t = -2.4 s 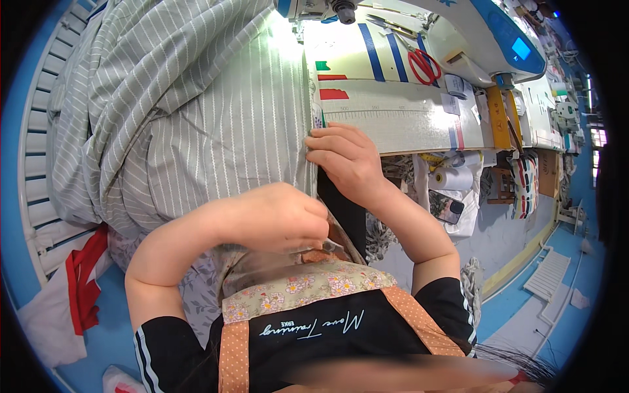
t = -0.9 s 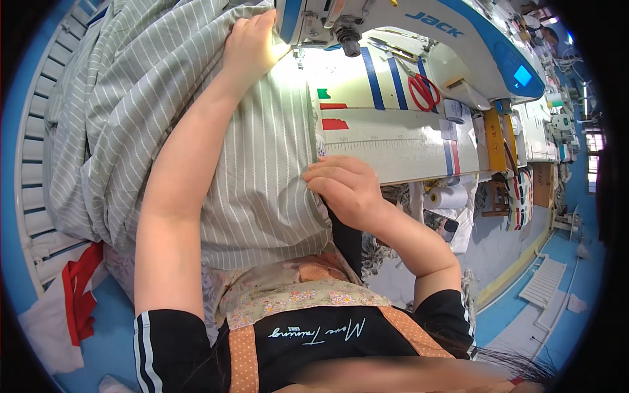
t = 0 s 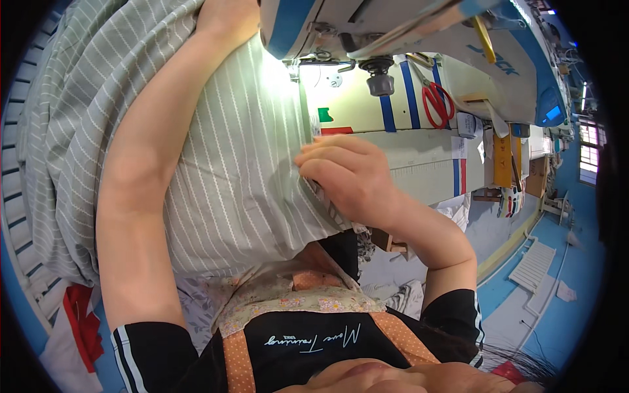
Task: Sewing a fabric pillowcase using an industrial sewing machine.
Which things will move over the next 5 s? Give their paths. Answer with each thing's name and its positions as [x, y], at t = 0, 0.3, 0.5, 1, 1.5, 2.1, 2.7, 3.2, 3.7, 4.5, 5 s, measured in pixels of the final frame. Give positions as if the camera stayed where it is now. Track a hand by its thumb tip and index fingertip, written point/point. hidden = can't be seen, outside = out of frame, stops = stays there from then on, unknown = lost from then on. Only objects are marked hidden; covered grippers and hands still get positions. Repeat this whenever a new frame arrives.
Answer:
gray striped fabric: [201, 142] [189, 148] [198, 157] [175, 189] [185, 172] [180, 159] [176, 142] [181, 137] [182, 145] [173, 153] [170, 157]
red-handled scissors: [433, 95] [433, 95] [433, 95] [433, 95] [433, 95] [433, 95] [433, 95] [433, 95] [429, 93] [360, 177] [349, 169]
narrow gray and white fabric strip: [324, 196] [350, 210] [354, 190] [342, 187] [342, 187] [337, 188] [333, 163] [308, 190] [302, 203] [309, 206] [317, 206]
left hand: [259, 6]/[252, 8] outside/[242, 5] [164, 144]/[139, 90] [43, 120]/[35, 123] [166, 133]/[170, 110] [286, 134]/[297, 129] [285, 162]/[293, 155] [284, 163]/[295, 154] [265, 166]/[285, 158] [280, 190]/[296, 175] [278, 197]/[297, 181]
right hand: [316, 177]/[310, 172] [322, 163]/[315, 161] [369, 224]/[369, 223] [304, 270]/[298, 270] [297, 265]/[288, 262] [321, 298]/[306, 300] [352, 188]/[341, 167] [381, 161]/[376, 146] [443, 106]/[436, 80] [341, 205]/[346, 171] [330, 192]/[334, 170]

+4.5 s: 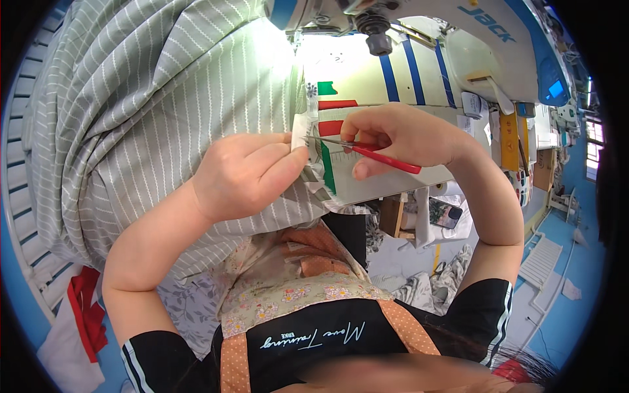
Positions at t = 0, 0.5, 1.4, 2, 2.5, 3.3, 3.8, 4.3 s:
gray striped fabric: [177, 128] [174, 134] [171, 141] [173, 139] [179, 131] [188, 126] [172, 132] [175, 131]
red-handled scissors: [366, 150] [355, 142] [347, 139] [417, 59] stops
narrow gray and white fabric strip: [314, 185] [323, 186] [331, 189] [329, 182] [354, 207] hidden hidden hidden
left hand: [284, 165]/[300, 149] [283, 173]/[302, 156] [293, 175]/[302, 164] [291, 167]/[302, 157] [294, 143]/[316, 132] [305, 122]/[305, 108] [264, 83]/[271, 90] [255, 78]/[264, 85]
right hand: [346, 179]/[351, 147] [335, 167]/[339, 146] [333, 165]/[337, 142] [406, 126]/[406, 92] [361, 240]/[359, 237] [567, 203]/[568, 197] [475, 184]/[474, 178] [368, 176]/[373, 157]

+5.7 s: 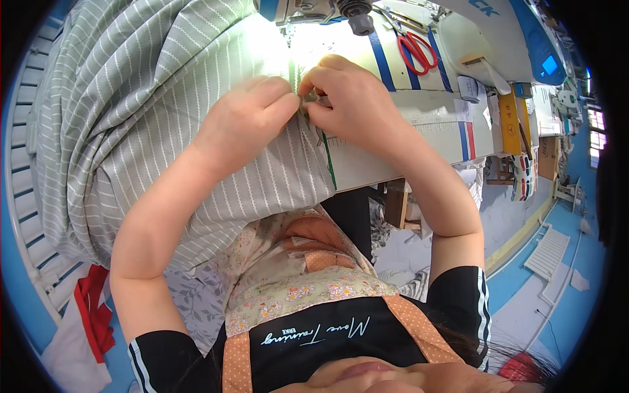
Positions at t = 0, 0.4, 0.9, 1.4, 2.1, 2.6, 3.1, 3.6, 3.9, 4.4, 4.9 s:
red-handled scissors: [411, 45] [411, 45] [411, 45] [411, 45] [411, 45] [411, 45] [411, 45] [411, 45] [406, 46] [403, 87] [360, 122]
left hand: [281, 115]/[284, 109] [277, 111]/[281, 104] [274, 111]/[280, 107] [276, 114]/[281, 109] [291, 118]/[288, 105] [292, 118]/[295, 111] [289, 118]/[291, 114] [285, 120]/[288, 116] [286, 119]/[292, 108] [287, 121]/[298, 114] [285, 125]/[301, 113]
right hand: [313, 102]/[310, 89] [313, 99]/[312, 91] [312, 101]/[314, 94] [314, 103]/[318, 95] [315, 111]/[317, 99] [337, 110]/[332, 102] [341, 114]/[336, 101] [377, 80]/[370, 65] [423, 57]/[414, 33] [406, 91]/[396, 60] [373, 129]/[359, 111]

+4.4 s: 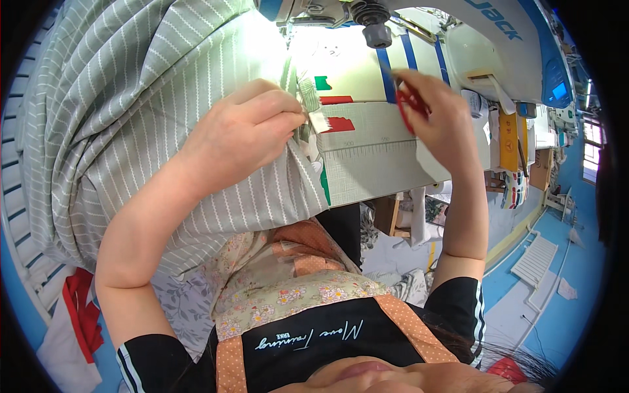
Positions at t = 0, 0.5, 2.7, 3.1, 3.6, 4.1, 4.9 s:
red-handled scissors: [406, 98] [359, 133] [345, 102] [346, 102] [346, 103] [349, 116] [351, 121]
right hand: [408, 102]/[401, 70] [372, 141]/[359, 121] [367, 116]/[346, 92] [368, 114]/[346, 91] [367, 118]/[346, 95] [373, 127]/[352, 105] [373, 130]/[354, 111]

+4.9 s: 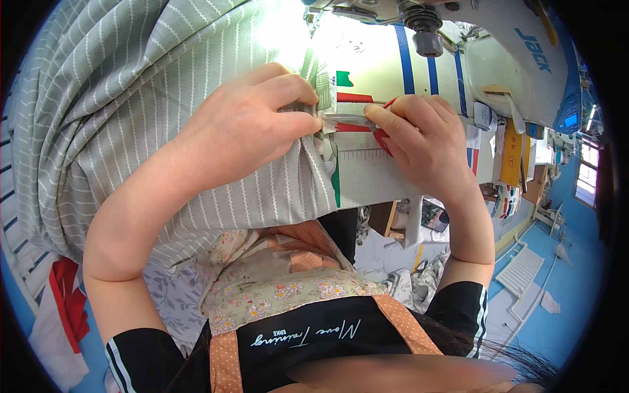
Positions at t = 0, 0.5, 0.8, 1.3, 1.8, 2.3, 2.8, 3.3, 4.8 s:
gray striped fabric: [172, 118] [172, 119] [171, 122] [172, 121] [168, 125] [171, 115] [173, 113] [172, 105] [171, 111]
left hand: [290, 128]/[308, 123] [289, 127]/[308, 125] [288, 128]/[308, 126] [286, 131]/[312, 126] [291, 130]/[310, 128] [291, 124]/[308, 120] [287, 127]/[311, 119] [301, 116]/[305, 114] [298, 120]/[314, 116]

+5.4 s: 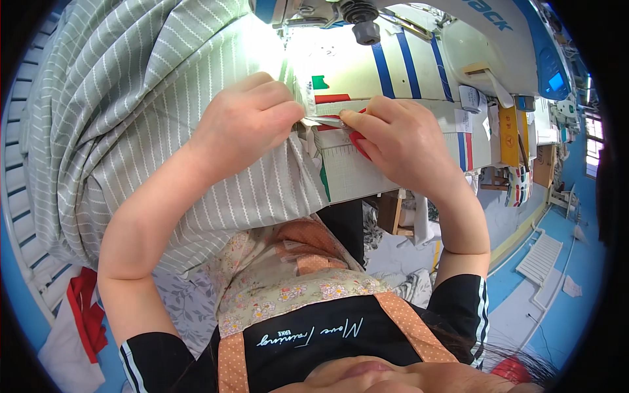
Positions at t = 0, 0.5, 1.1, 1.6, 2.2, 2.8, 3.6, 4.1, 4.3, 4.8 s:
gray striped fabric: [169, 123] [168, 121] [170, 127] [183, 114] [169, 123] [161, 130] [161, 135] [162, 138] [164, 136] [163, 125]
red-handled scissors: [350, 126] [350, 125] [358, 124] [355, 123] [343, 116] [339, 112] [333, 111] [350, 112] [402, 74] [422, 60]
left hand: [283, 121]/[293, 115] [280, 127]/[279, 122] [288, 118]/[291, 114] [280, 113]/[284, 106] [283, 103]/[286, 98] [291, 101]/[292, 94] [293, 103]/[295, 94] [286, 97]/[288, 91] [277, 101]/[287, 94] [282, 126]/[294, 103]
right hand: [363, 136]/[349, 117] [362, 136]/[350, 117] [369, 134]/[358, 114] [358, 135]/[351, 115] [359, 129]/[347, 107] [359, 123]/[343, 102] [354, 121]/[336, 101] [370, 116]/[354, 97] [413, 89]/[406, 67] [318, 122]/[307, 109]

